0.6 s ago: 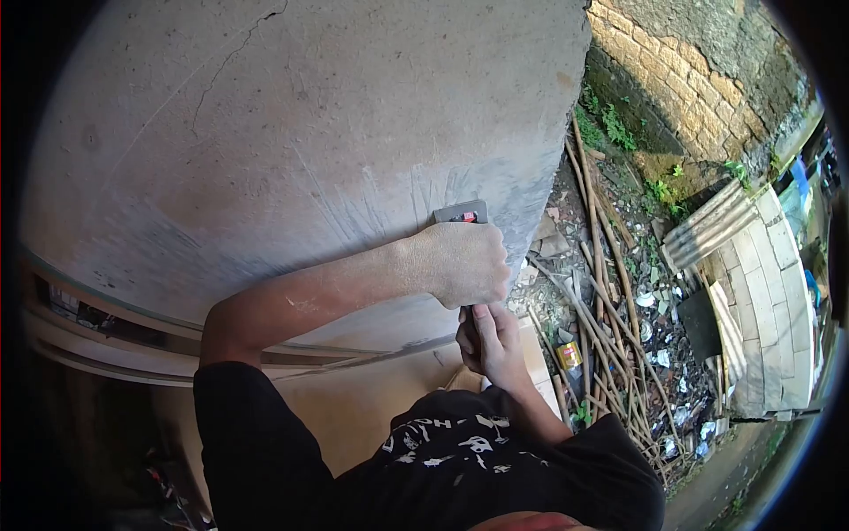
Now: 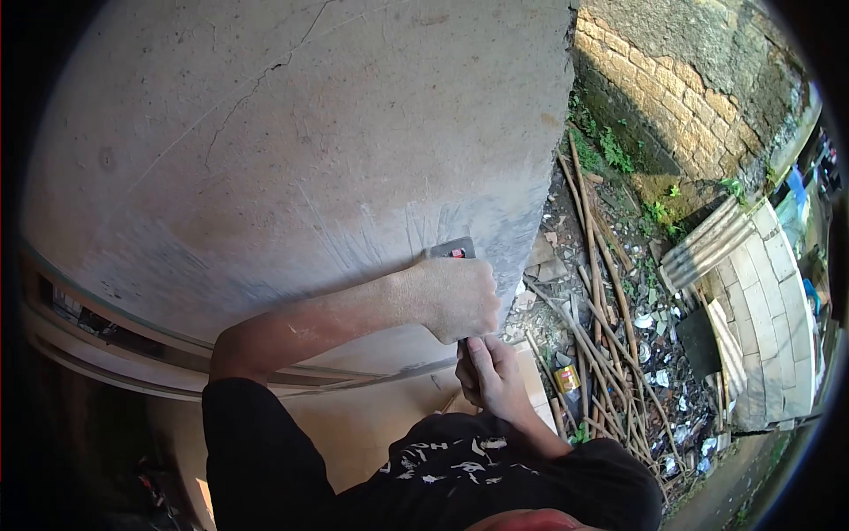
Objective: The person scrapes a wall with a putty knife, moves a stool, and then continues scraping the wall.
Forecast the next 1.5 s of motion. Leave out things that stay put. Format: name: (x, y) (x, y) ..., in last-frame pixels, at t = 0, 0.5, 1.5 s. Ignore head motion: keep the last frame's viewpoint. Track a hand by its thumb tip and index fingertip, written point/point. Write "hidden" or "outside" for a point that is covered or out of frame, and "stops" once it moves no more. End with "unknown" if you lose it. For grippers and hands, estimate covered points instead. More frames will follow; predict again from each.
black and red putty knife: (462, 300) (470, 276) (496, 290)
left hand: (456, 323)/(452, 315) (460, 304)/(456, 295) (492, 314)/(490, 310)
right hand: (473, 336)/(463, 357) (474, 312)/(464, 336) (507, 321)/(489, 344)

